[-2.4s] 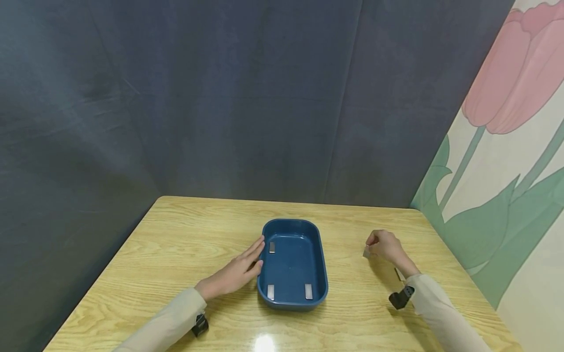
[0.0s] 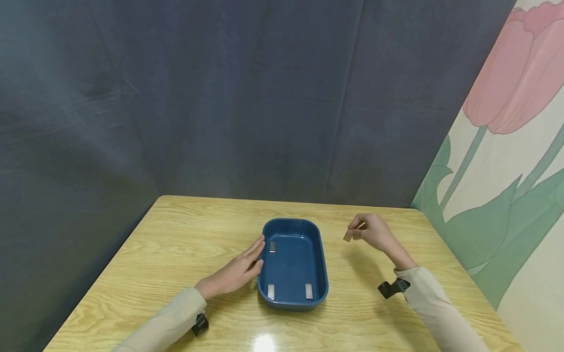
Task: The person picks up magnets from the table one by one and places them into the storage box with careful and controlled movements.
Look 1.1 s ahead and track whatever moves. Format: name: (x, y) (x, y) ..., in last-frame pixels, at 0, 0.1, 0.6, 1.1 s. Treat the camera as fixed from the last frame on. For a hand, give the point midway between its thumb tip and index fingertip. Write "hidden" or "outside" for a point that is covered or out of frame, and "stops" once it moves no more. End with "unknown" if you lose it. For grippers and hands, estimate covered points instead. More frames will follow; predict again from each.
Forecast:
small silver rectangular magnet: (348, 236) (346, 236) (337, 233) (329, 231)
right hand: (356, 231) (354, 231) (345, 229) (337, 228)

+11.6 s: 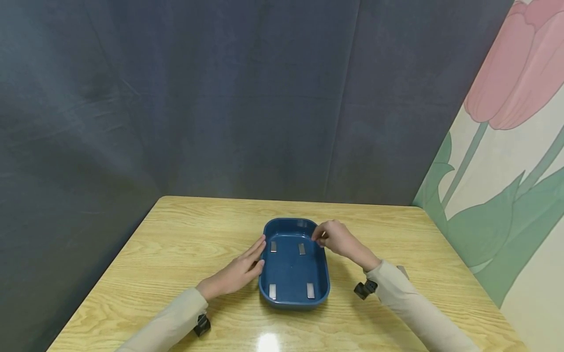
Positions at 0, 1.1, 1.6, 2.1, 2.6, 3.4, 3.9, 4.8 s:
right hand: (322, 241) (328, 240) (332, 241) (338, 242) (343, 242) (347, 243) (352, 242) (358, 244)

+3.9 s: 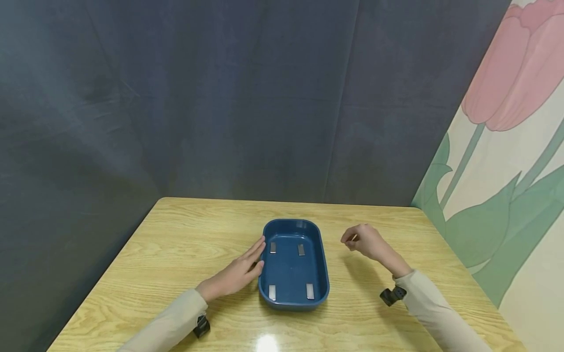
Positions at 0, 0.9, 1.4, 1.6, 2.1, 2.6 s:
right hand: (351, 243) (357, 245) (361, 245) (365, 244) (376, 246) (387, 254)

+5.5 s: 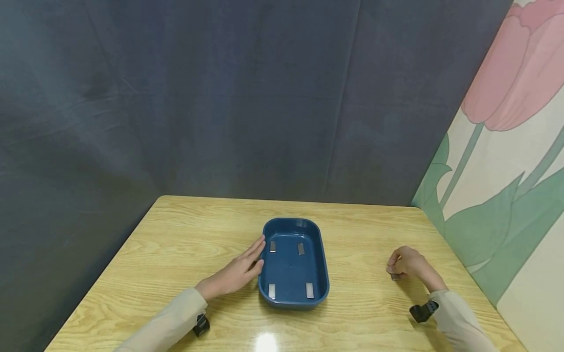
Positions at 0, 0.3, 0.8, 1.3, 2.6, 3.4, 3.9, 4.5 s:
small silver rectangular magnet: hidden (392, 274) (388, 271) (383, 269) (363, 260) (346, 251) (337, 249) (324, 249)

